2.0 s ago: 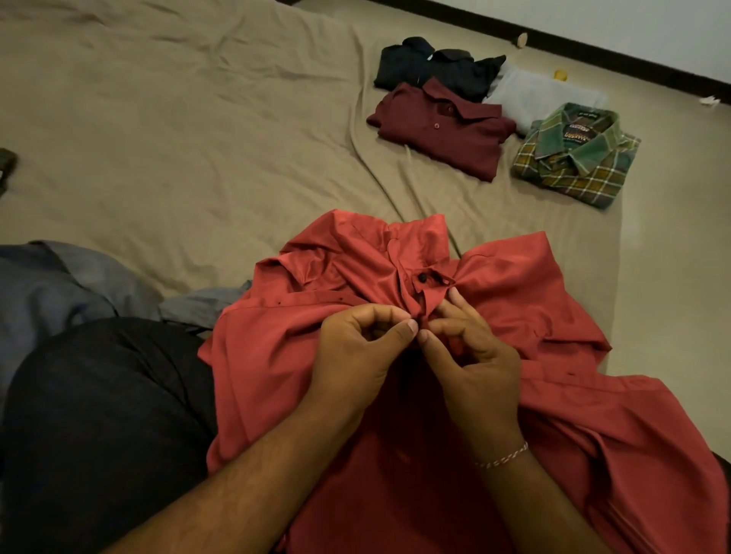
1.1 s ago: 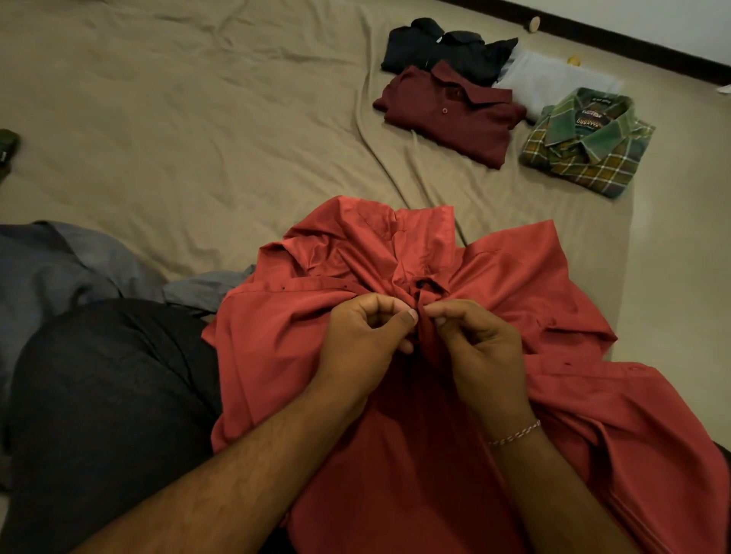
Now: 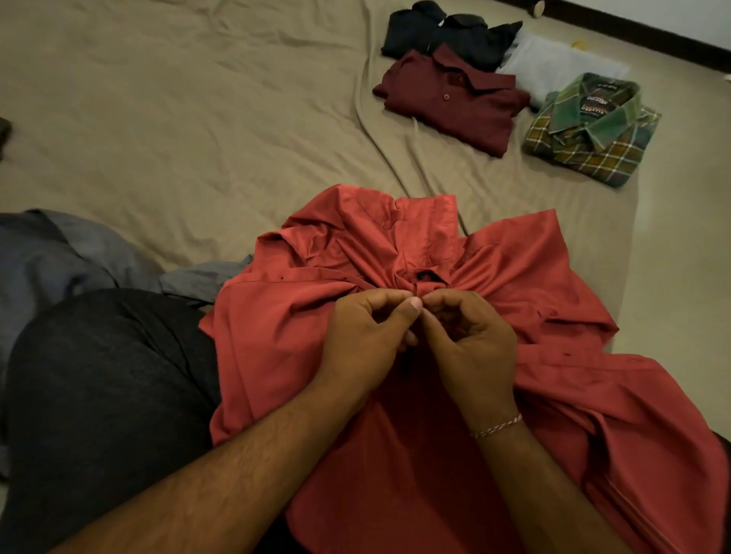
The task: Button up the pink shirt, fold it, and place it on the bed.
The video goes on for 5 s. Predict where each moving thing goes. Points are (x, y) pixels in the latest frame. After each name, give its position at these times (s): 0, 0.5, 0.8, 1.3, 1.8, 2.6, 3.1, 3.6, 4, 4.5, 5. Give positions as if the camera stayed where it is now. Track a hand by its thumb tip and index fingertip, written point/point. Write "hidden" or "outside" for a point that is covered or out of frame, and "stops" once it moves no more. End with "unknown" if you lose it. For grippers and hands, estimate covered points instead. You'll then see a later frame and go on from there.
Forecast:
pinkish-red button-up shirt: (423, 356) (422, 359) (424, 361) (434, 363) (431, 335) (437, 330) (445, 344) (436, 344) stops
left hand: (413, 302)/(420, 298) (404, 298)/(415, 299) (409, 297)/(417, 301) (413, 320)/(436, 292) (368, 283)/(358, 277) (411, 287)/(417, 261) (431, 296)/(433, 284) (429, 293)/(429, 271) (433, 297)/(430, 279) (429, 296)/(429, 280) (432, 297)/(423, 292)
right hand: (423, 308)/(427, 302) (417, 313)/(423, 299) (426, 310)/(429, 302) (444, 302)/(440, 293) (465, 281)/(469, 283) (444, 300)/(449, 292) (463, 295)/(464, 281) (452, 299)/(452, 289) (448, 293)/(452, 289) (444, 297)/(452, 289) (446, 299)/(452, 287)

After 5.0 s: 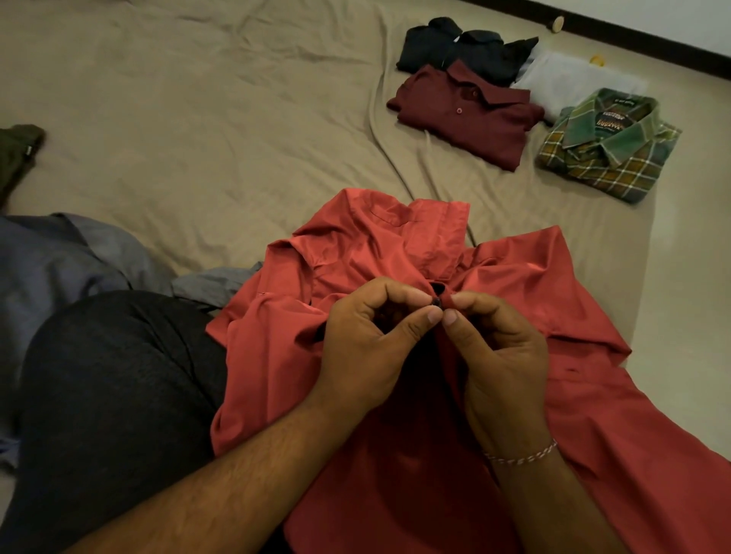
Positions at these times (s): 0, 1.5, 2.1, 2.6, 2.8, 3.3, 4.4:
pinkish-red button-up shirt: (434, 363) (431, 365) (430, 367) (432, 367) (436, 366) (426, 367) (428, 327)
left hand: (435, 311)/(426, 305) (432, 309)/(422, 303) (420, 310)/(415, 312) (438, 313)/(425, 284) (436, 322)/(421, 283) (380, 314)/(360, 298) (336, 223)/(341, 211)
right hand: (448, 313)/(454, 301) (437, 318)/(443, 308) (436, 317)/(437, 307) (448, 306)/(455, 303) (458, 301)/(464, 297) (471, 335)/(477, 334) (497, 316)/(503, 312)

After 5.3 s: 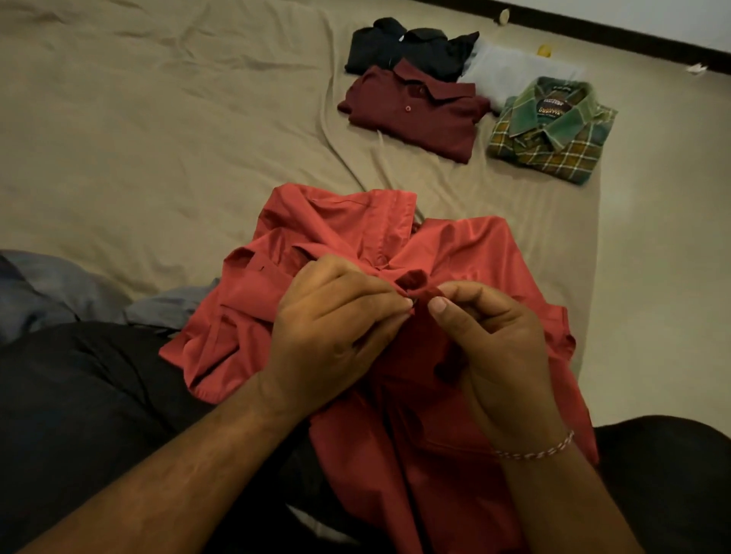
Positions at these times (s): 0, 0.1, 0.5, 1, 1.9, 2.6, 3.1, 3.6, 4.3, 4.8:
pinkish-red button-up shirt: (405, 343) (405, 343) (403, 345) (403, 347) (395, 357) (395, 354) (390, 348) (389, 348) (379, 315) (390, 322)
left hand: (401, 298)/(396, 298) (400, 296)/(397, 297) (392, 291)/(394, 298) (396, 293)/(395, 296) (407, 321)/(415, 287) (389, 305)/(384, 303) (388, 283)/(385, 283) (315, 281)/(324, 279) (281, 184)/(284, 171) (389, 254)/(385, 255)
right hand: (435, 305)/(434, 296) (431, 304)/(429, 291) (424, 306)/(419, 293) (422, 309)/(418, 293) (409, 328)/(417, 309) (407, 316)/(413, 308) (407, 303)/(419, 306) (452, 316)/(458, 320) (460, 243)/(459, 237) (423, 268)/(419, 256)

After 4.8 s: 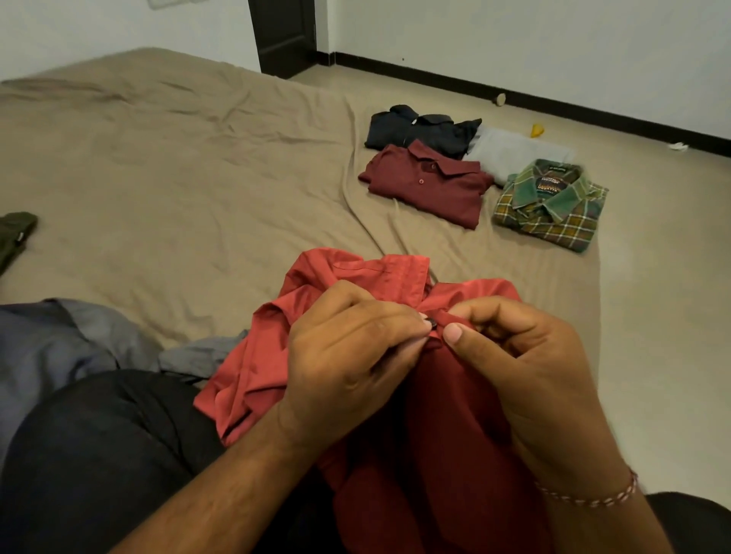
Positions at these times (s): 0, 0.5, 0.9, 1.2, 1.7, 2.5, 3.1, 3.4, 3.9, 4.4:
pinkish-red button-up shirt: (420, 383) (425, 387) (425, 402) (422, 402) (415, 394) (414, 397) (412, 397) (411, 397) (410, 396) (407, 391)
left hand: (418, 321)/(415, 322) (429, 332)/(426, 331) (441, 358)/(439, 351) (442, 365)/(437, 329) (422, 345)/(413, 339) (424, 344)/(414, 349) (427, 351)/(408, 344) (420, 343)/(402, 345) (407, 351)/(398, 351) (321, 296)/(334, 293)
right hand: (451, 336)/(446, 325) (446, 341)/(445, 320) (442, 354)/(450, 344) (444, 360)/(443, 349) (438, 352)/(441, 340) (435, 355)/(435, 340) (441, 359)/(441, 346) (434, 357)/(440, 355) (425, 358)/(445, 363) (455, 372)/(458, 367)

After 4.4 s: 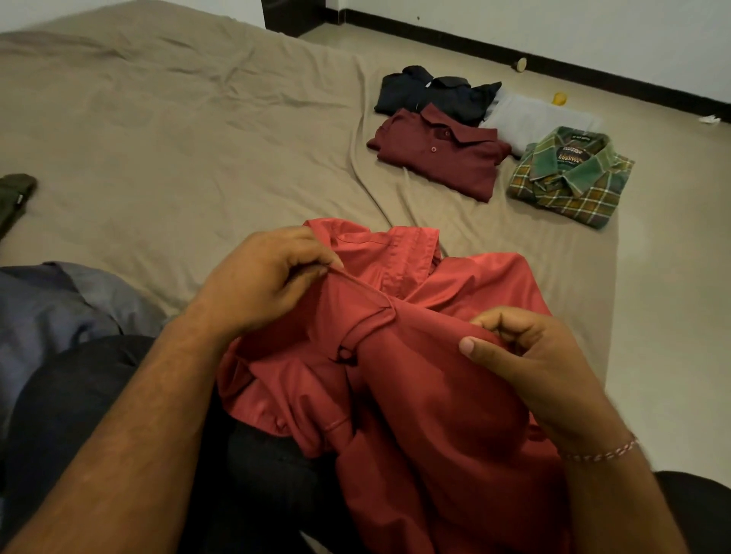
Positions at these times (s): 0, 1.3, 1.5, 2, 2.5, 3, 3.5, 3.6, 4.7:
pinkish-red button-up shirt: (411, 366) (424, 401) (421, 410) (417, 405) (406, 399) (416, 393) (408, 381) (406, 381) (392, 387)
left hand: (324, 266)/(338, 264) (428, 321)/(421, 312) (431, 326)/(425, 323) (426, 317)/(421, 314) (430, 326)/(422, 302) (423, 316)/(409, 323) (408, 329)/(399, 322) (375, 324)/(362, 321) (346, 252)/(358, 238)
right hand: (462, 347)/(466, 342) (463, 326)/(456, 312) (465, 326)/(451, 307) (442, 327)/(442, 298) (441, 332)/(453, 310) (438, 341)/(457, 333) (432, 331)/(450, 330) (437, 334)/(458, 330) (451, 285)/(468, 275)

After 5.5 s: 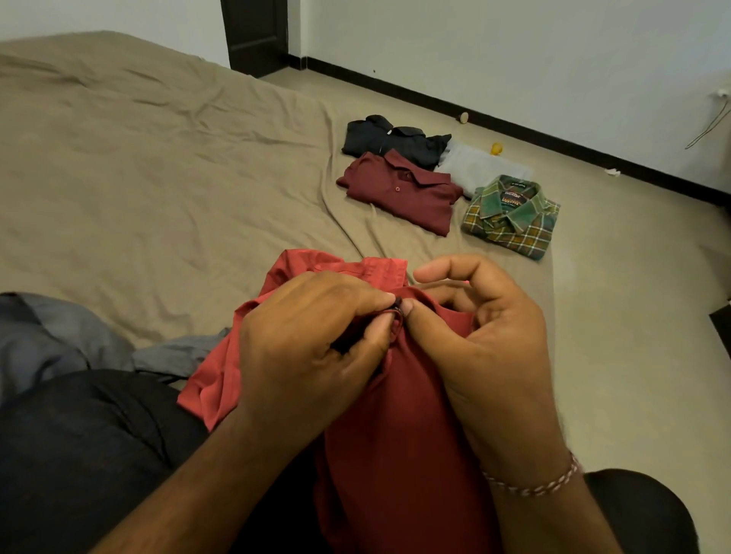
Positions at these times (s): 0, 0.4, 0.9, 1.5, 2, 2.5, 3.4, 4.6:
pinkish-red button-up shirt: (391, 388) (390, 385) (389, 385) (386, 393) (376, 389) (369, 382) (372, 380) (372, 391)
left hand: (381, 301)/(379, 299) (385, 302)/(378, 312) (373, 295)/(373, 298) (393, 322)/(391, 320) (406, 327)/(385, 318) (396, 316)/(377, 306) (378, 303)/(377, 294) (391, 317)/(382, 324)
right hand: (404, 304)/(419, 278) (408, 301)/(439, 255) (416, 298)/(440, 259) (407, 312)/(433, 271) (411, 315)/(431, 296) (406, 307)/(437, 288) (407, 310)/(419, 296) (401, 314)/(416, 288)

